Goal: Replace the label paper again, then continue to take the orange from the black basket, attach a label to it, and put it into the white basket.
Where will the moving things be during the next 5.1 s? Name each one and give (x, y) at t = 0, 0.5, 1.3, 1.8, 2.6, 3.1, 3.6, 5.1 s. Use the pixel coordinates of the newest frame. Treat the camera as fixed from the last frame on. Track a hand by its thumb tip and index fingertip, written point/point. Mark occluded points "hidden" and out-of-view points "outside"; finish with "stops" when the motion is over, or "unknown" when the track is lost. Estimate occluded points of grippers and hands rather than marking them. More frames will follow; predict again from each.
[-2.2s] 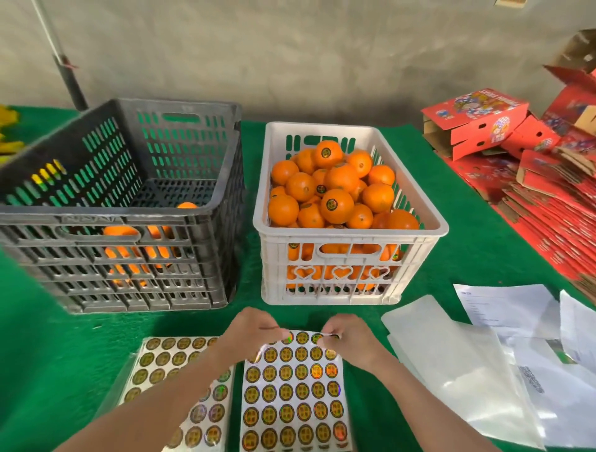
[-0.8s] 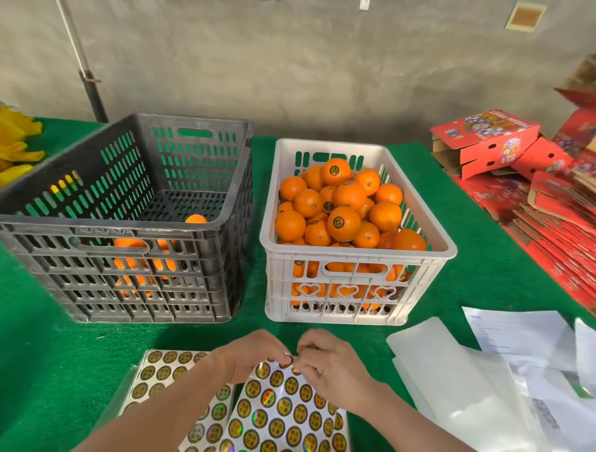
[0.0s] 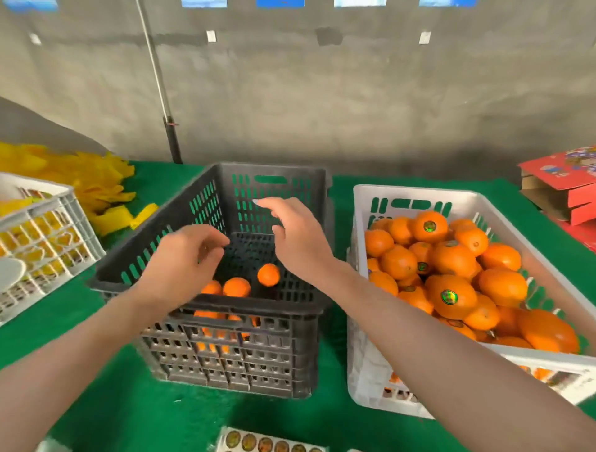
orange: (268, 275) (268, 278) (266, 213) (364, 275) (422, 243) (416, 233) stops
round holographic label: (256, 201) (277, 196) (293, 218) (389, 285) (447, 241) hidden hidden hidden
left hand: (217, 247)/(227, 244) (269, 276)/(268, 268) (267, 243)/(279, 185) (382, 271)/(394, 240) (397, 283)/(399, 271) (397, 282)/(401, 276) (349, 392)/(359, 369) (359, 417)/(359, 402)
right hand: (281, 226)/(259, 197) (285, 234)/(275, 186) (295, 213)/(285, 210) (391, 276)/(390, 286) (420, 258)/(442, 221) (430, 234)/(429, 220) outside (359, 315)/(347, 307)

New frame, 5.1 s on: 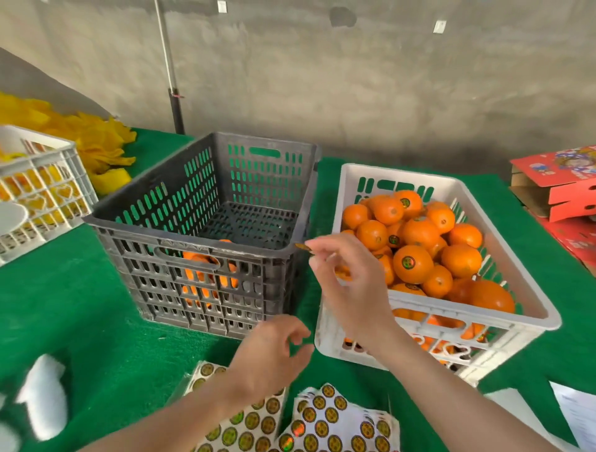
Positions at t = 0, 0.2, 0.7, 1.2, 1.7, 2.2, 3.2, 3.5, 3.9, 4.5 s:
sheet of round labels: (333, 425) (333, 425) (333, 425) (333, 425) (333, 425) (333, 425) (333, 425) (333, 425) (331, 440) (328, 439)
orange: (223, 246) (223, 246) (229, 281) (250, 195) (296, 201) (336, 227) (425, 195) (422, 187) (422, 195) (422, 195)
round holographic label: (304, 247) (245, 187) (255, 202) (283, 184) (312, 211) (352, 232) hidden hidden (427, 190) (427, 190)
left hand: (311, 346)/(314, 337) (199, 215)/(204, 220) (227, 281)/(243, 268) (237, 208)/(256, 169) (290, 223)/(305, 163) (349, 257)/(365, 195) (375, 261)/(373, 257) (373, 260)/(373, 260) (339, 291)/(349, 285) (335, 383)/(334, 382)
right hand: (313, 253)/(303, 245) (251, 202)/(238, 179) (255, 209)/(238, 183) (270, 167)/(264, 165) (304, 191)/(300, 193) (361, 217)/(363, 217) (434, 201)/(448, 180) (428, 191)/(430, 181) (335, 390)/(365, 404) (350, 385)/(342, 375)

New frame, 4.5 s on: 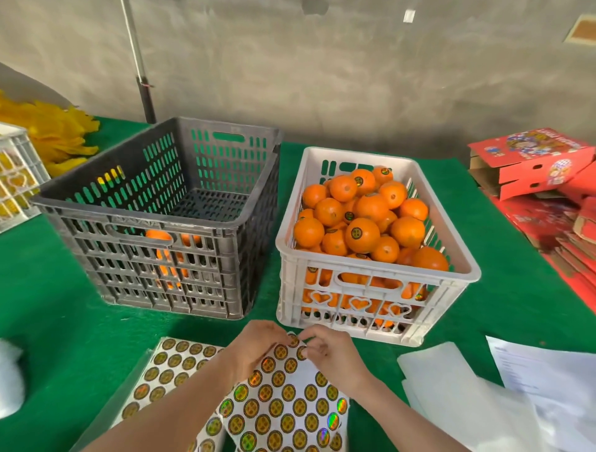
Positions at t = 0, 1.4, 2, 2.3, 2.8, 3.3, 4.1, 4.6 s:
sheet of round labels: (282, 396) hidden hidden hidden hidden hidden (303, 363) (287, 406)
orange: hidden hidden (199, 229) (191, 159) (253, 186) (285, 214) (395, 236) (384, 261)
round holographic label: hidden (185, 178) (204, 156) (217, 151) (254, 181) (294, 208) (400, 232) hidden
left hand: (290, 347)/(288, 345) (174, 237)/(184, 238) (185, 232)/(208, 216) (177, 172)/(193, 136) (254, 159)/(272, 169) (289, 190)/(302, 199) (325, 229)/(325, 223) (273, 296)/(280, 288)
right hand: (304, 348)/(297, 340) (209, 197)/(183, 174) (203, 163)/(201, 153) (220, 146)/(211, 147) (255, 173)/(253, 179) (290, 200)/(296, 188) (385, 255)/(408, 211) (300, 360)/(323, 368)

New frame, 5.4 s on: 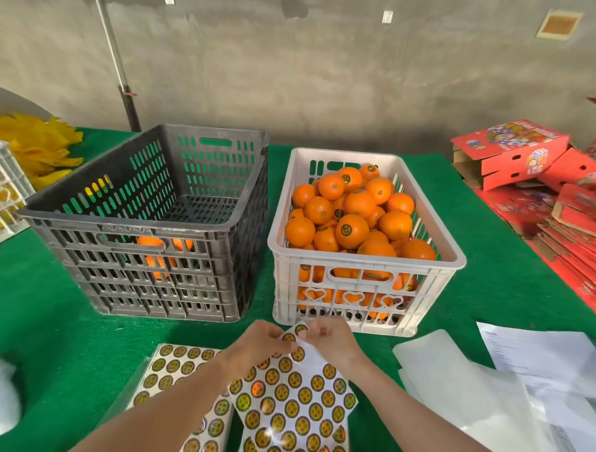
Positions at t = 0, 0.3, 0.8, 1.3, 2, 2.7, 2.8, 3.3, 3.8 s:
sheet of round labels: (293, 391) (290, 393) (286, 394) (279, 382) hidden hidden hidden hidden hidden
orange: (183, 244) (183, 244) (183, 244) (183, 244) (181, 245) (205, 161) (214, 166) (257, 192) (329, 214)
round holographic label: hidden hidden hidden (278, 275) (185, 172) (214, 163) (223, 163) (263, 188) (340, 209)
left hand: (294, 347)/(291, 355) (291, 338)/(297, 346) (289, 342)/(299, 341) (292, 337)/(294, 327) (187, 238)/(186, 228) (196, 139)/(215, 143) (202, 145)/(223, 153) (254, 180)/(274, 170) (321, 206)/(323, 197)
right hand: (299, 333)/(319, 340) (299, 345)/(298, 334) (302, 357)/(298, 350) (279, 277)/(274, 278) (203, 201)/(181, 161) (217, 161)/(211, 165) (224, 156)/(218, 163) (259, 184)/(265, 185) (309, 225)/(330, 181)

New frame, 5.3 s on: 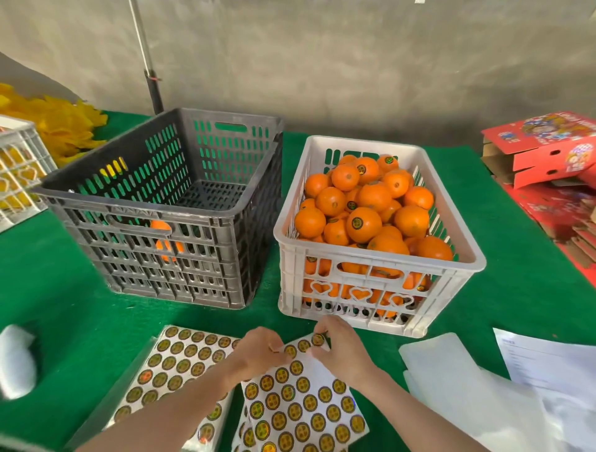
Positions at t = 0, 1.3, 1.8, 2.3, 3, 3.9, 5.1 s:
sheet of round labels: (300, 396) (245, 325) hidden hidden hidden hidden (301, 398)
orange: (160, 226) (160, 226) (162, 226) (183, 132) (263, 169) (351, 217) (408, 227)
round holographic label: hidden (173, 135) (180, 163) (211, 133) (275, 173) (365, 221) hidden
left hand: (290, 354)/(284, 353) (137, 171)/(149, 168) (160, 228)/(178, 217) (191, 132)/(193, 129) (257, 163)/(287, 161) (343, 202)/(351, 203) (279, 310)/(284, 287)
right hand: (309, 343)/(312, 330) (192, 165)/(177, 131) (196, 188)/(175, 155) (210, 139)/(210, 133) (279, 169)/(275, 176) (331, 232)/(358, 195) (311, 346)/(320, 343)

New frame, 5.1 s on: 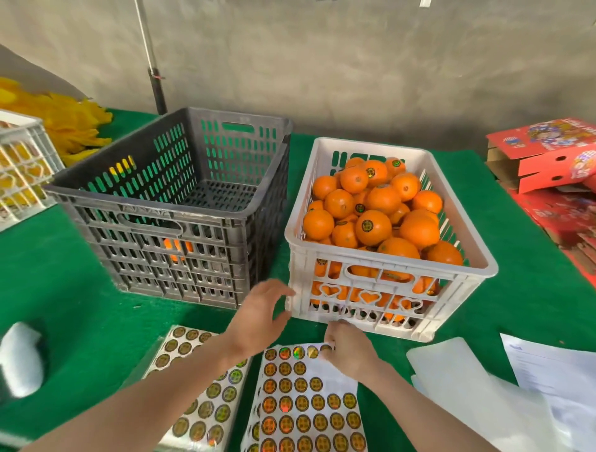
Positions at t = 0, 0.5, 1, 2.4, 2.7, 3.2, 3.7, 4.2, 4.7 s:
sheet of round labels: (307, 401) (287, 368) (285, 365) hidden hidden hidden hidden hidden hidden
orange: (177, 248) (177, 248) (177, 248) hidden (209, 185) (201, 134) (267, 168) (346, 225) (346, 203)
round holographic label: hidden hidden (305, 353) (207, 159) (217, 150) (217, 131) (283, 170) (362, 228) hidden
left hand: (288, 312)/(293, 289) (297, 340)/(301, 334) (302, 338)/(306, 335) unknown
right hand: (319, 348)/(328, 346) (314, 337)/(312, 322) (309, 350)/(310, 353) (209, 188)/(206, 145) (217, 162)/(213, 148) (217, 126)/(216, 133) (284, 166)/(285, 166) (323, 246)/(353, 205) (341, 205)/(362, 179)

